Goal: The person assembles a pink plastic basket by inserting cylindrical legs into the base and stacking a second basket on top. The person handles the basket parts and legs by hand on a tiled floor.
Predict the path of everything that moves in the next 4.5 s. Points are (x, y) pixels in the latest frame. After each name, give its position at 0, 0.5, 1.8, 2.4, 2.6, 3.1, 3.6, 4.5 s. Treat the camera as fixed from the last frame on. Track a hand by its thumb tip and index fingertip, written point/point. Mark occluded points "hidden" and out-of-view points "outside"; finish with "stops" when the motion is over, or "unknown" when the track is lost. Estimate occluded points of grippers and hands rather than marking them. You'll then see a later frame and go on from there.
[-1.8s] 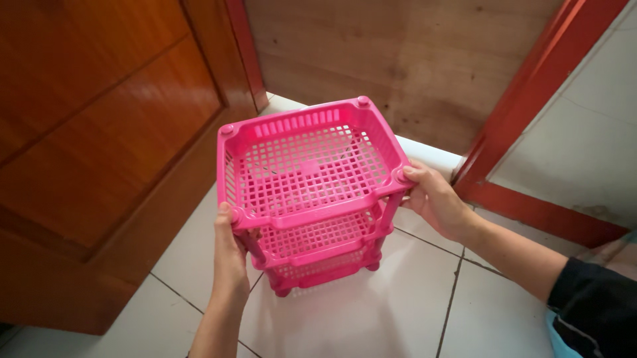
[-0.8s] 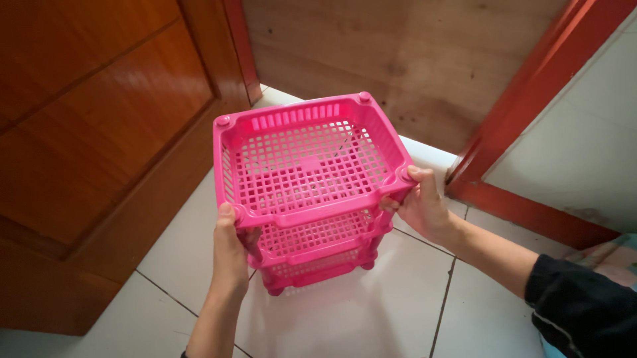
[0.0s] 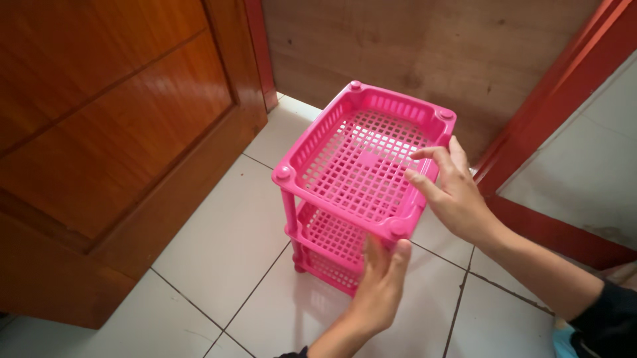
pink three-tier plastic basket rack: (358, 184) (354, 182) (373, 175) (396, 163) (407, 159) stops
left hand: (403, 246)/(387, 219) (284, 216)/(281, 207) (334, 190)/(336, 191) (334, 191)/(307, 174) (330, 161)/(327, 147) (341, 164)/(348, 157) (336, 135)/(353, 154) (336, 140)/(347, 163)
right hand: (411, 175)/(415, 157) (366, 242)/(356, 191) (381, 225)/(360, 181) (457, 201)/(448, 201) (477, 185)/(474, 177) (372, 160)/(364, 150) (369, 164)/(359, 154) (369, 165)/(363, 157)

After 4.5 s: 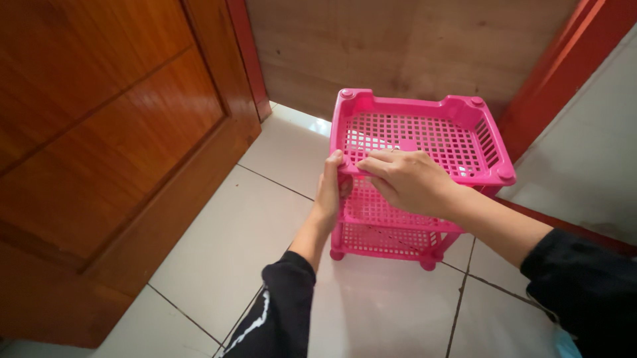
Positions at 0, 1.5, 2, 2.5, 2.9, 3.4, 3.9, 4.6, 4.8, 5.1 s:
pink three-tier plastic basket rack: (408, 174) (354, 193) (350, 198) (327, 191) (320, 188) (314, 200) (323, 196) stops
left hand: (337, 153)/(348, 175) (331, 166)/(276, 149) (421, 233)/(412, 200) (303, 191)/(300, 165) (309, 204)/(251, 181) (258, 188)/(215, 175) (251, 167)/(227, 146) (363, 252)/(362, 230) (364, 245)/(371, 227) (364, 244)/(372, 229)
right hand: (371, 178)/(364, 170) (425, 174)/(444, 192) (404, 166)/(382, 132) (383, 183)/(374, 162) (371, 118)/(370, 105) (388, 137)/(382, 160) (394, 152)/(385, 177) (386, 219)/(383, 206) (385, 218)/(391, 205) (383, 216)/(389, 204)

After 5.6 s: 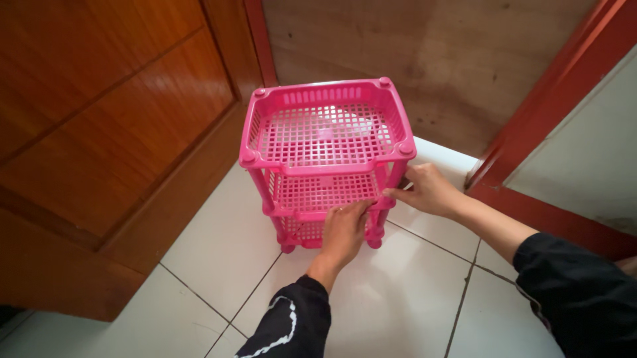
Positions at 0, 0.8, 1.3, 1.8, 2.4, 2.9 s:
pink three-tier plastic basket rack: (326, 163) (334, 158) (341, 153) (349, 151) stops
left hand: (368, 215)/(375, 201) (264, 167)/(252, 138) (269, 150)/(259, 122) (272, 174)/(247, 142) (292, 200)/(271, 164) (300, 200)/(281, 165)
right hand: (388, 192)/(391, 182) (426, 117)/(398, 150) (436, 123)/(404, 154) (493, 118)/(468, 118) (501, 159)/(471, 147) (491, 165)/(463, 152)

